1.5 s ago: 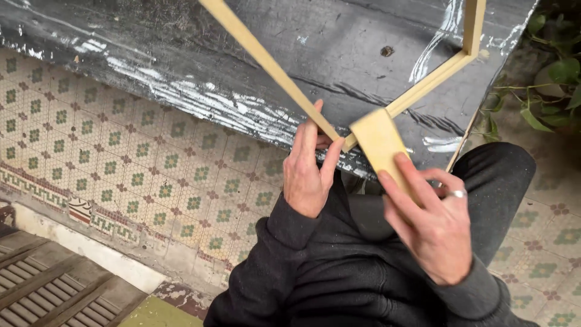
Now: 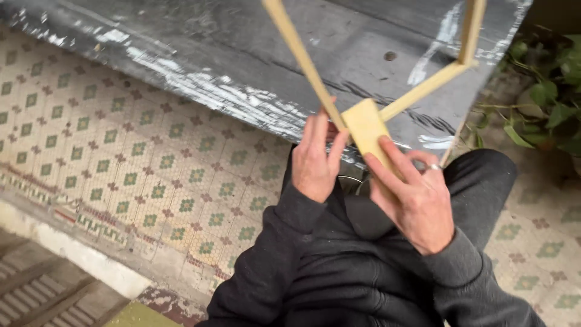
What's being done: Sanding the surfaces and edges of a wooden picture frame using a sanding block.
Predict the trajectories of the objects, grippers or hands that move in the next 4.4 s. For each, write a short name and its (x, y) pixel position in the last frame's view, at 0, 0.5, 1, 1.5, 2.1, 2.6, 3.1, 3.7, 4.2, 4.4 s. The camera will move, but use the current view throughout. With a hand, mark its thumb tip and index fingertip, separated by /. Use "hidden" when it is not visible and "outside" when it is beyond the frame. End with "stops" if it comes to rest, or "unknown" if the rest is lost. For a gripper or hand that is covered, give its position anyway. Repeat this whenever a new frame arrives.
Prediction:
wooden picture frame: (377, 59) (342, 41) (318, 7) (332, 2) (511, 74) (464, 112) (427, 101) (437, 101) (438, 98) (426, 101)
yellow sanding block: (377, 144) (465, 112) (448, 113) (470, 99) (450, 146) (401, 134) (373, 136) (381, 147) (365, 146) (384, 124)
left hand: (347, 131)/(331, 95) (349, 131)/(336, 100) (347, 128)/(335, 102) (348, 133)/(335, 105) (417, 129)/(429, 82) (393, 167)/(382, 106) (347, 145)/(340, 128) stops
right hand: (382, 182)/(375, 152) (447, 140)/(443, 113) (437, 140)/(433, 108) (446, 129)/(444, 97) (446, 187)/(447, 159) (397, 171)/(390, 146) (381, 174)/(369, 146) (389, 177)/(375, 148) (378, 182)/(365, 151) (383, 170)/(371, 139)

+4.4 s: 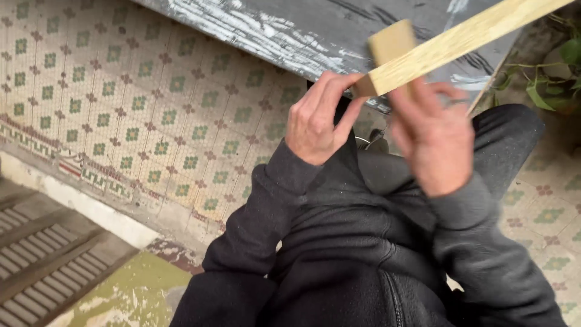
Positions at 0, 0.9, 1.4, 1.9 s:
wooden picture frame: (463, 41) (476, 35) stops
yellow sanding block: (405, 74) (382, 96) (382, 94) (425, 66)
right hand: (397, 127)/(389, 91) (383, 133)/(374, 99) (384, 134)/(377, 100) (414, 118)/(408, 82)

